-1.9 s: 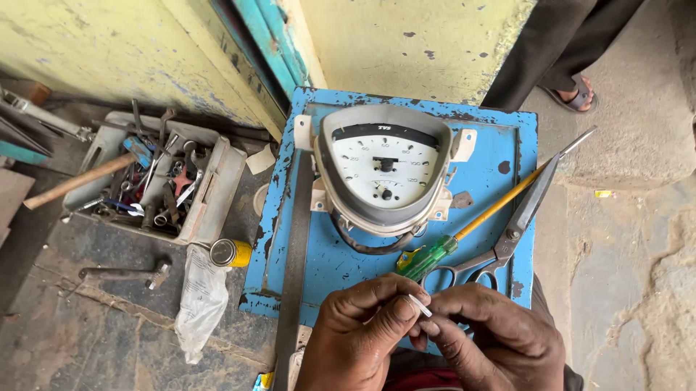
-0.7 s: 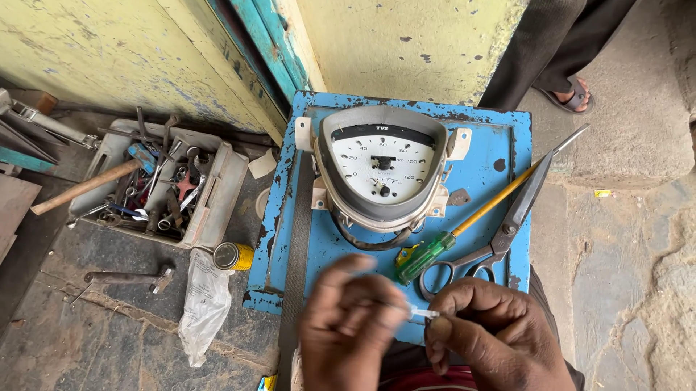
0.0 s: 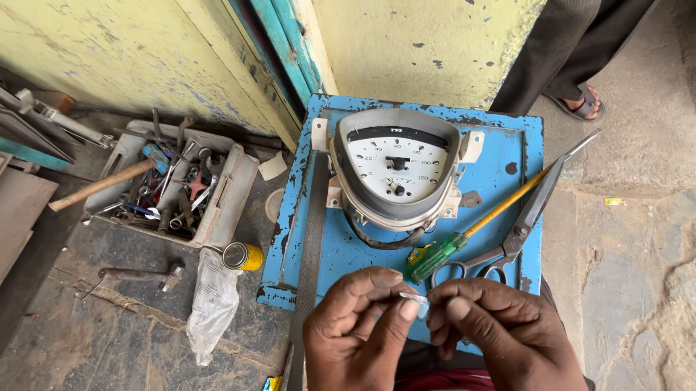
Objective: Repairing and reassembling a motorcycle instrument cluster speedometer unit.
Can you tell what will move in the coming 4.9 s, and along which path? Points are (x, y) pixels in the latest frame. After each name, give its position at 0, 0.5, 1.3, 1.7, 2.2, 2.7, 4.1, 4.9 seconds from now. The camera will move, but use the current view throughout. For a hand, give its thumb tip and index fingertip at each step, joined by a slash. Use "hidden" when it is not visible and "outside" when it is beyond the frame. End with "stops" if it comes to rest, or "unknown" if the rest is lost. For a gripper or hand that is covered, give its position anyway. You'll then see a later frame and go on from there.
small white speedometer needle: (414, 298) (419, 294) (363, 153) (383, 163) (383, 160) (386, 159) stops
left hand: (407, 302)/(398, 278) (386, 297)/(374, 265) (356, 160)/(336, 111) (368, 169)/(365, 132) (372, 165)/(367, 126) (375, 165)/(372, 133) stops
right hand: (457, 308)/(439, 298) (439, 302)/(433, 306) (530, 208)/(520, 200) (452, 169)/(443, 152) (415, 180)/(405, 165) stops

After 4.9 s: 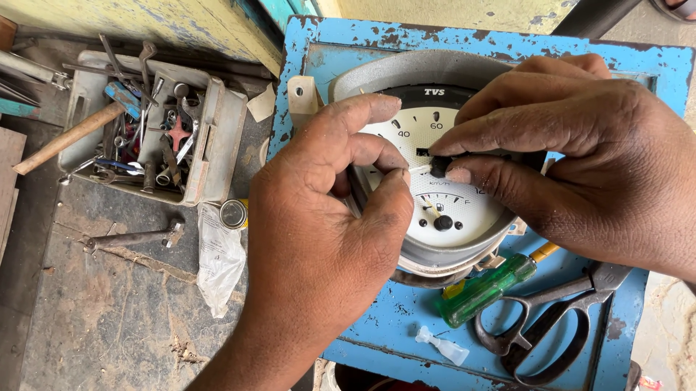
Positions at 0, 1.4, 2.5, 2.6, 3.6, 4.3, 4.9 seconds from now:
small white speedometer needle: (420, 169) (420, 167) (421, 171) (421, 171) (421, 173) (420, 358) (373, 355)
long flat metal file: (300, 386) (300, 386) (300, 386) (300, 386) (300, 386) (300, 386) (308, 312)
left hand: (399, 179)/(393, 104) (398, 178)/(391, 106) (403, 179)/(388, 95) (403, 180)/(388, 97) (401, 184)/(396, 112) outside/(347, 293) (307, 354)/(310, 331)
right hand: (459, 188)/(442, 159) (457, 187)/(444, 160) (461, 189)/(445, 163) (460, 189)/(446, 163) (460, 191)/(447, 164) outside/(476, 358) outside/(376, 385)

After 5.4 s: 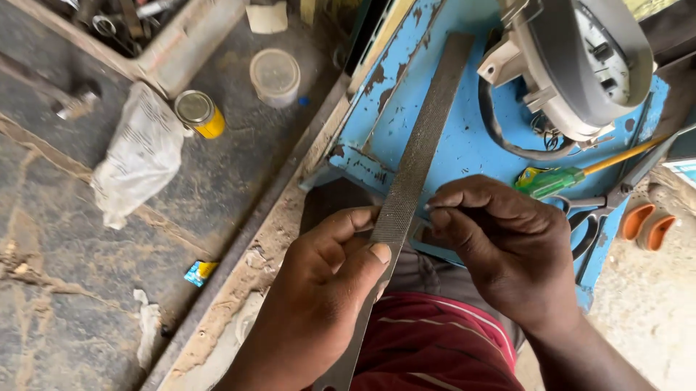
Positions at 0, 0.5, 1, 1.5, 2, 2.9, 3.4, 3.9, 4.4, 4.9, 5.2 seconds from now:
small white speedometer needle: (427, 206) (402, 203) (389, 195) (392, 196) (389, 198) (383, 202) (386, 201) (388, 201) (391, 200) hidden hidden
long flat metal file: (402, 201) (396, 192) (402, 170) (399, 176) (396, 185) (395, 181) stops
left hand: (386, 252)/(404, 238) (371, 266)/(365, 235) (384, 290)/(371, 230) (385, 302)/(371, 238) (389, 301)/(367, 242) (379, 317)/(368, 240) (375, 295)/(369, 241) (371, 281)/(365, 244) (373, 277)/(371, 239) (377, 284)/(368, 233) (372, 276)/(367, 235)
right hand: (444, 217)/(435, 206) (417, 211)/(407, 198) (401, 194)/(392, 182) (401, 196)/(409, 192) (400, 199)/(423, 216) (393, 203)/(417, 232) (385, 201)/(405, 237) (390, 199)/(409, 236) (399, 199)/(430, 236) (399, 200)/(415, 236) (385, 198)/(408, 236)

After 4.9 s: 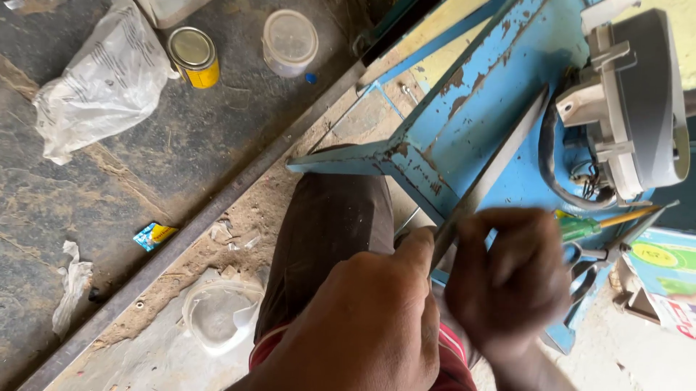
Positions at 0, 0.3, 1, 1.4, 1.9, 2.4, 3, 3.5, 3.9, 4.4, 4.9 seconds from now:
small white speedometer needle: hidden hidden hidden hidden hidden (542, 207) (582, 244) hidden hidden hidden (642, 113)
long flat metal file: (474, 195) (471, 191) (477, 195) (480, 198) (477, 198) (477, 177) (471, 218) stops
left hand: (430, 303)/(417, 242) (427, 293)/(414, 244) (432, 288)/(424, 246) (430, 296)/(420, 244) (431, 293)/(424, 246) (435, 245)/(426, 195) (566, 215)/(561, 180) (642, 255)/(636, 243) outside (617, 108)/(628, 79) (630, 113)/(663, 82)
right hand: (471, 216)/(491, 261) (461, 211)/(488, 260) (455, 232)/(487, 282) (462, 223)/(497, 282) (471, 213)/(489, 246) (574, 213)/(591, 220) (605, 247)/(589, 232) (548, 262)/(550, 269) (657, 284)/(667, 282) (636, 139)/(648, 106) (620, 141)/(616, 117)

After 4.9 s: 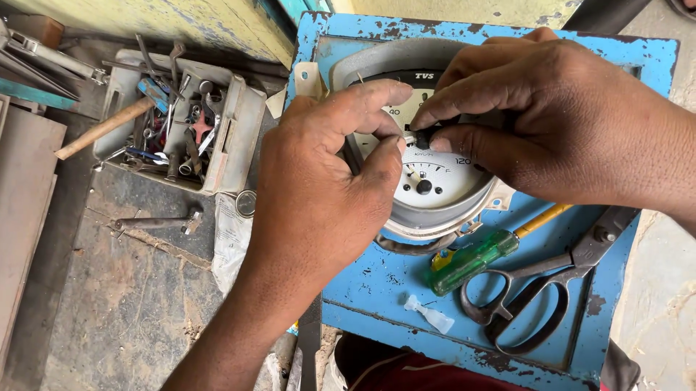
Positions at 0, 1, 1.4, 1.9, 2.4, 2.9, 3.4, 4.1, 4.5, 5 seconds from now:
small white speedometer needle: (409, 138) (408, 141) (401, 140) (397, 150) (393, 161) (392, 164) hidden hidden (397, 187) (395, 179)
left hand: (398, 146)/(405, 91) (397, 145)/(400, 88) (393, 148)/(392, 87) (383, 166)/(369, 95) (387, 185)/(373, 118) (387, 182)/(364, 108) (386, 189)/(366, 112) (356, 180)/(364, 176) (382, 196)/(384, 192) (375, 192)/(376, 192)
right hand: (443, 152)/(421, 130) (436, 155)/(417, 130) (431, 155)/(414, 131) (431, 178)/(405, 141) (418, 175)/(393, 149) (408, 188)/(401, 165) (408, 187)/(406, 165) (415, 189)/(413, 168) (413, 185)/(412, 167) (423, 185)/(401, 157)

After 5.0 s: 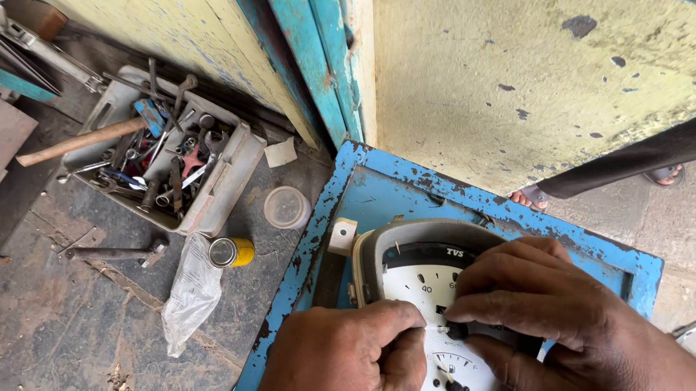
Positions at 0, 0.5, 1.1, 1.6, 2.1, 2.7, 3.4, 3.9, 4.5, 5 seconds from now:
small white speedometer needle: (436, 328) (439, 324) (439, 324) (439, 334) outside hidden hidden hidden hidden hidden
long flat metal file: (327, 282) (327, 282) (327, 282) (327, 282) (327, 282) (381, 343) (373, 352) (391, 375) (369, 371) (373, 370)
left hand: (414, 338)/(414, 335) (418, 333)/(417, 329) (423, 342)/(417, 347) (428, 352)/(424, 348) outside outside outside outside outside outside
right hand: (470, 356)/(453, 322) (465, 351)/(453, 318) (470, 342)/(457, 308) (472, 352)/(460, 313) outside outside outside outside (336, 383)/(326, 382) outside/(314, 387)

